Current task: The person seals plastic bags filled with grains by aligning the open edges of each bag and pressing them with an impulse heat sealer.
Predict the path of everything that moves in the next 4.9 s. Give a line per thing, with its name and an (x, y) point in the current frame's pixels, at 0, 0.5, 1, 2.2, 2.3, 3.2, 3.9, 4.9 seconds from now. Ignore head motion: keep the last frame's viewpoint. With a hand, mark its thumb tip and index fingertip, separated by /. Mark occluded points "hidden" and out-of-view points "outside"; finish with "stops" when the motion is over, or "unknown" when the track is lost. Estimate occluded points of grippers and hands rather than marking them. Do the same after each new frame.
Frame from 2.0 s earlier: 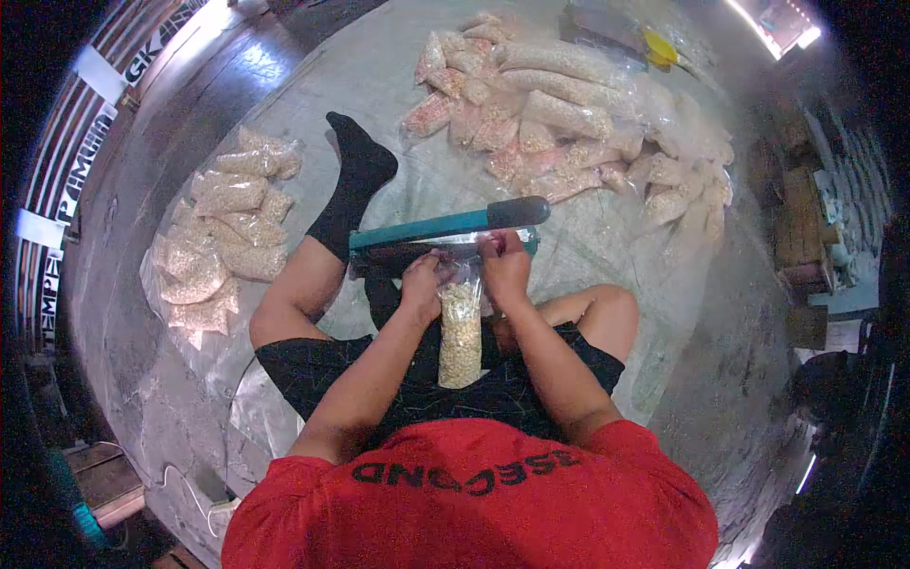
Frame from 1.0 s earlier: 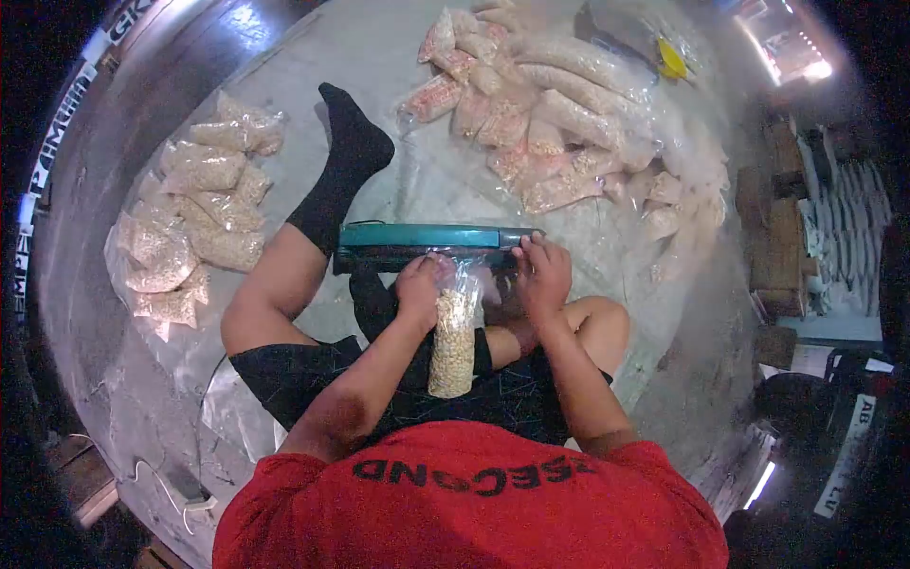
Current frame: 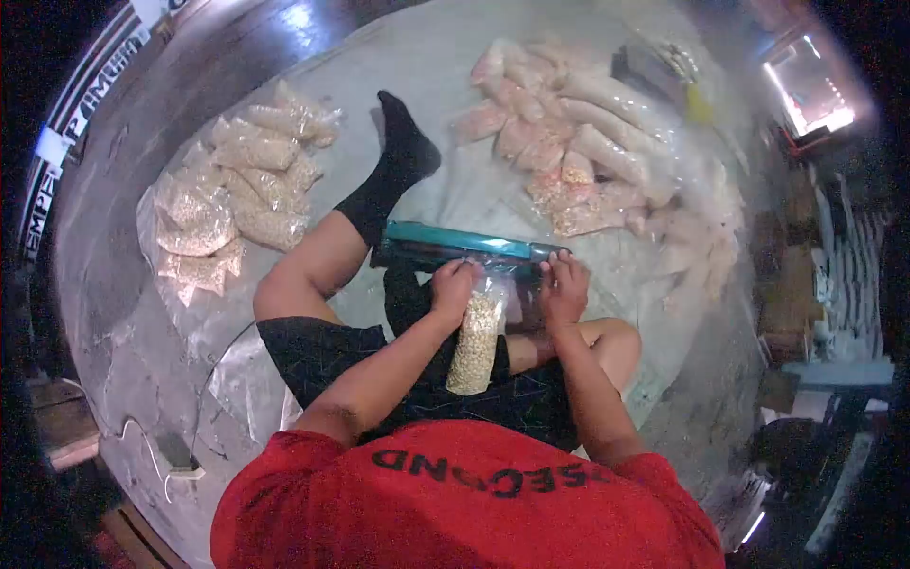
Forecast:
clear bag of grains: (476, 336) (469, 319) (467, 327) (299, 167) stops
clear bag of grains: (688, 287) (688, 287) (688, 287) (688, 287) (700, 300) (487, 362) (487, 354) (471, 332)
left hand: (472, 266)/(477, 269) (474, 262)/(478, 268) (486, 284)/(496, 287) (538, 323)/(536, 311) (568, 338)/(568, 322) (483, 341)/(484, 333) (497, 318)/(495, 313) (475, 260)/(483, 261)
right hand: (548, 266)/(554, 256) (566, 268)/(577, 251) (608, 342)/(618, 335) (695, 317)/(697, 316) (713, 316)/(715, 318) (540, 351)/(541, 344) (554, 318)/(554, 310) (516, 260)/(513, 260)

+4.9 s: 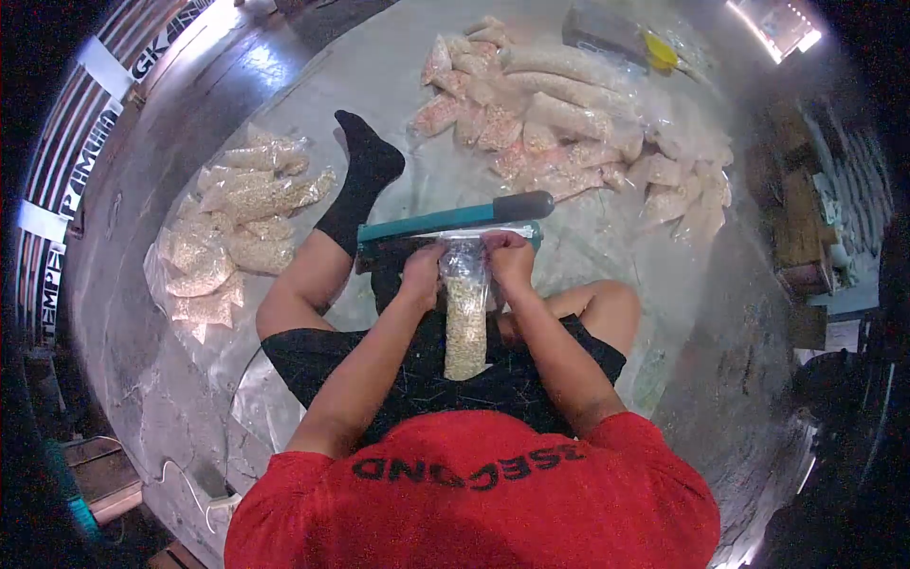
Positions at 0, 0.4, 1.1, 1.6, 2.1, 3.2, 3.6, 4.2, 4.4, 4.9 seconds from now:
clear bag of grains: (465, 319) (465, 319) (465, 324) (471, 327) (473, 328) (459, 320) (245, 202) (268, 159) stops
clear bag of grains: (697, 218) (697, 218) (697, 218) (697, 218) (697, 218) (697, 218) (697, 218) (687, 204) (679, 250) (476, 359)
left hand: (445, 245)/(454, 245) (442, 245)/(449, 246) (445, 247)/(452, 250) (442, 250)/(451, 250) (446, 250)/(452, 253) (451, 274)/(455, 276) (214, 213)/(218, 204) (497, 275)/(496, 266) (576, 312)/(577, 275) (460, 352)/(459, 343)
right hand: (490, 238)/(488, 239) (491, 233)/(501, 236) (515, 227)/(520, 216) (514, 227)/(517, 218) (513, 227)/(516, 218) (564, 309)/(574, 294) (649, 245)/(655, 240) (689, 210)/(701, 211) (687, 256)/(702, 249) (508, 337)/(501, 331)

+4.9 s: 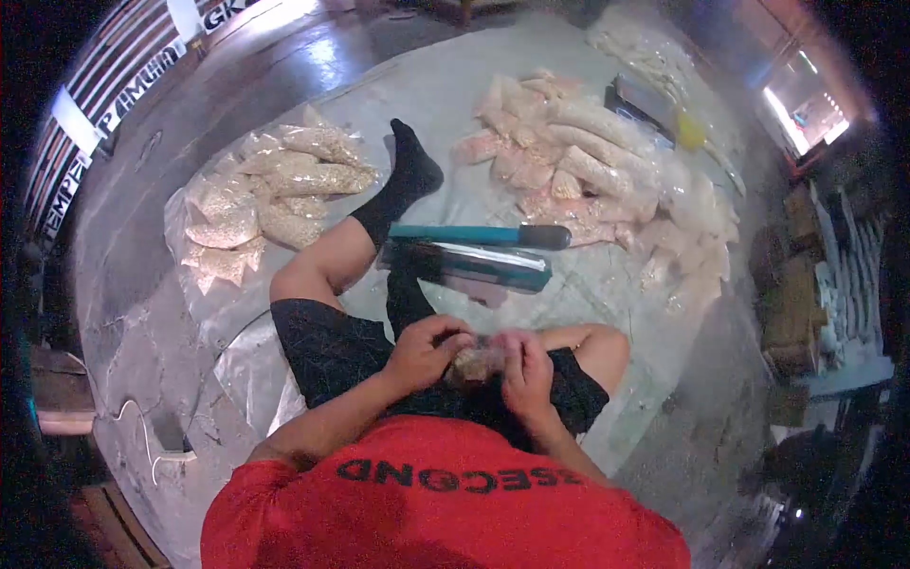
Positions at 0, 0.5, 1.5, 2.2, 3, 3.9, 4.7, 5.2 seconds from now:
clear bag of grains: (476, 361) (474, 356) (467, 336) (466, 338) (475, 344) (466, 337) (380, 293) (329, 151)
left hand: (469, 343)/(469, 337) (472, 313)/(475, 313) (464, 260)/(470, 260) (465, 259)/(471, 262) (466, 260)/(469, 266) (469, 261)/(472, 267) (378, 245)/(384, 244) (422, 221)/(413, 211)
right hand: (514, 339)/(507, 335) (522, 324)/(522, 317) (509, 252)/(512, 256) (537, 256)/(543, 244) (532, 263)/(537, 253) (542, 250)/(548, 238) (631, 321)/(639, 319) (675, 321)/(690, 326)

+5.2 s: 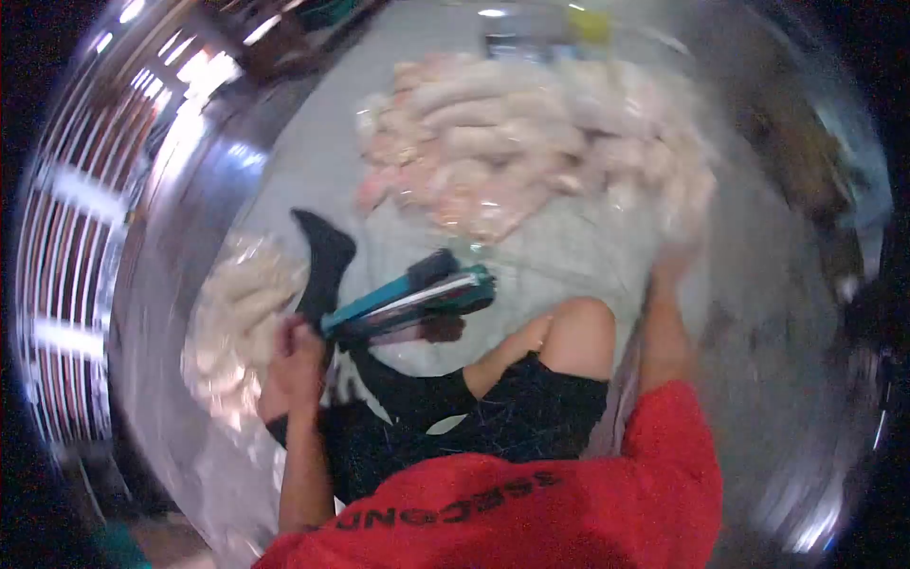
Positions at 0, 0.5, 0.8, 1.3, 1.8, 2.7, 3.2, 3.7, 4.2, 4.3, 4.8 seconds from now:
clear bag of grains: (685, 211) (655, 215) (422, 425) (383, 436) (385, 438) (426, 389) (426, 379) (430, 379) (425, 379) (420, 379) (405, 371)
left hand: (304, 331)/(297, 323) (484, 368)/(470, 327) (442, 446)/(437, 399) (363, 400)/(365, 395) (354, 393)/(356, 390) (389, 314)/(391, 322) (392, 319)/(398, 313) (393, 314)/(401, 310) (391, 315)/(399, 309) (391, 316)/(396, 312) (383, 338)/(396, 337)
right hand: (671, 244)/(691, 240) (687, 187)/(704, 180) (442, 398)/(447, 395) (400, 385)/(405, 381) (404, 380)/(406, 370) (428, 301)/(428, 305) (427, 289)/(432, 291) (453, 276)/(458, 272) (416, 292)/(416, 278) (422, 293)/(424, 279) (441, 292)/(443, 282)

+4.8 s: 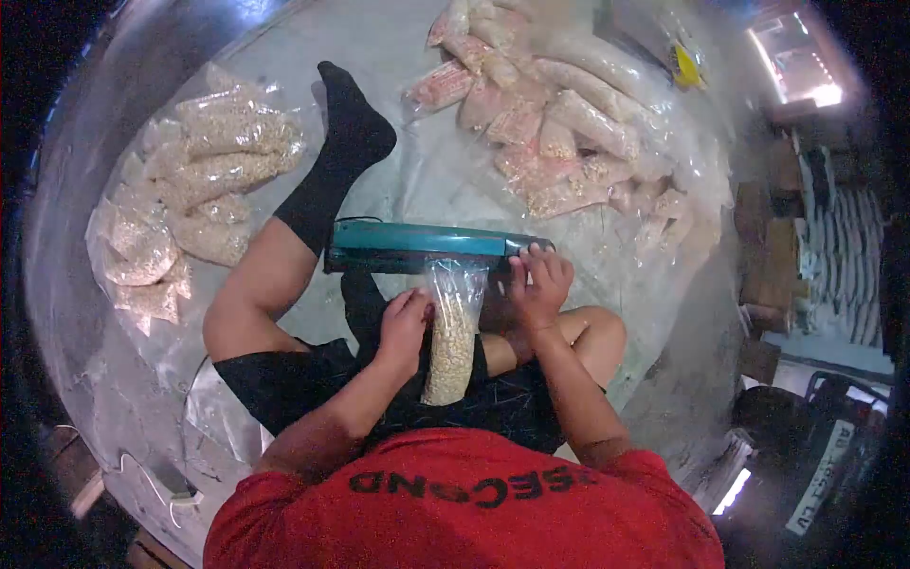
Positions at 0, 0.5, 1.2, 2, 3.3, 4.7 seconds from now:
clear bag of grains: (452, 341) (451, 338) (451, 337) (418, 371) (248, 174) (248, 174)
clear bag of grains: (702, 239) (702, 239) (702, 239) (702, 239) (499, 341) (444, 333)
left hand: (424, 288)/(432, 288) (414, 270)/(426, 274) (443, 276)/(455, 280) (388, 353)/(398, 339) (535, 455)/(544, 402) (457, 342)/(451, 337)
right hand: (515, 262)/(524, 254) (514, 259)/(520, 252) (526, 267)/(534, 261) (623, 338)/(627, 331) (591, 403)/(593, 394) (519, 334)/(514, 324)

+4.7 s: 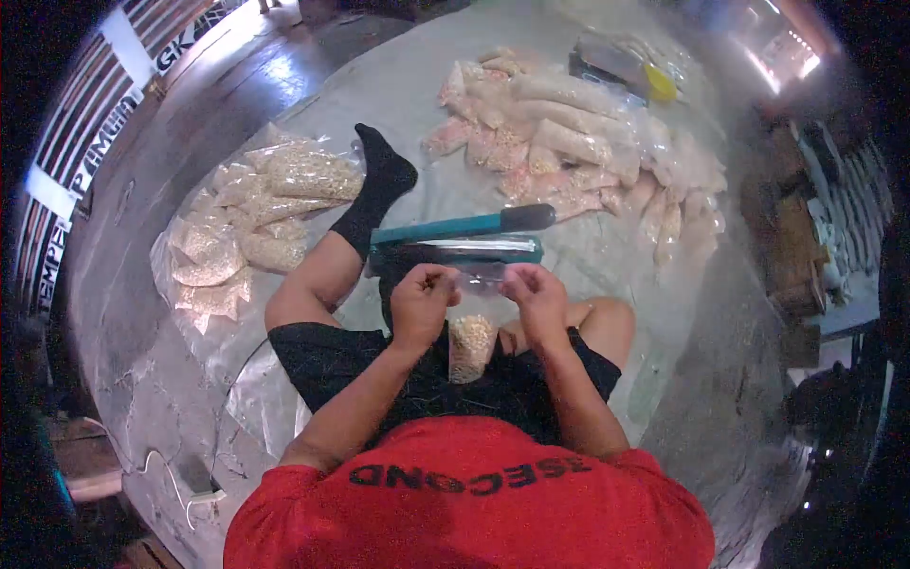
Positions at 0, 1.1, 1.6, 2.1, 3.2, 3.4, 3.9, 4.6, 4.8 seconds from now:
clear bag of grains: (471, 339) (475, 337) (473, 351) (466, 358) (473, 341) (473, 340) (471, 332) stops
left hand: (454, 272)/(451, 275) (464, 270)/(462, 268) (465, 331)/(467, 333) (454, 349)/(456, 354) (452, 288)/(454, 286) (449, 289)/(453, 290) (455, 257)/(458, 261) stops
right hand: (506, 274)/(504, 270) (519, 266)/(521, 263) (511, 337)/(509, 330) (501, 346)/(501, 340) (513, 281)/(515, 280) (511, 278)/(510, 274) (502, 250)/(498, 253) stops

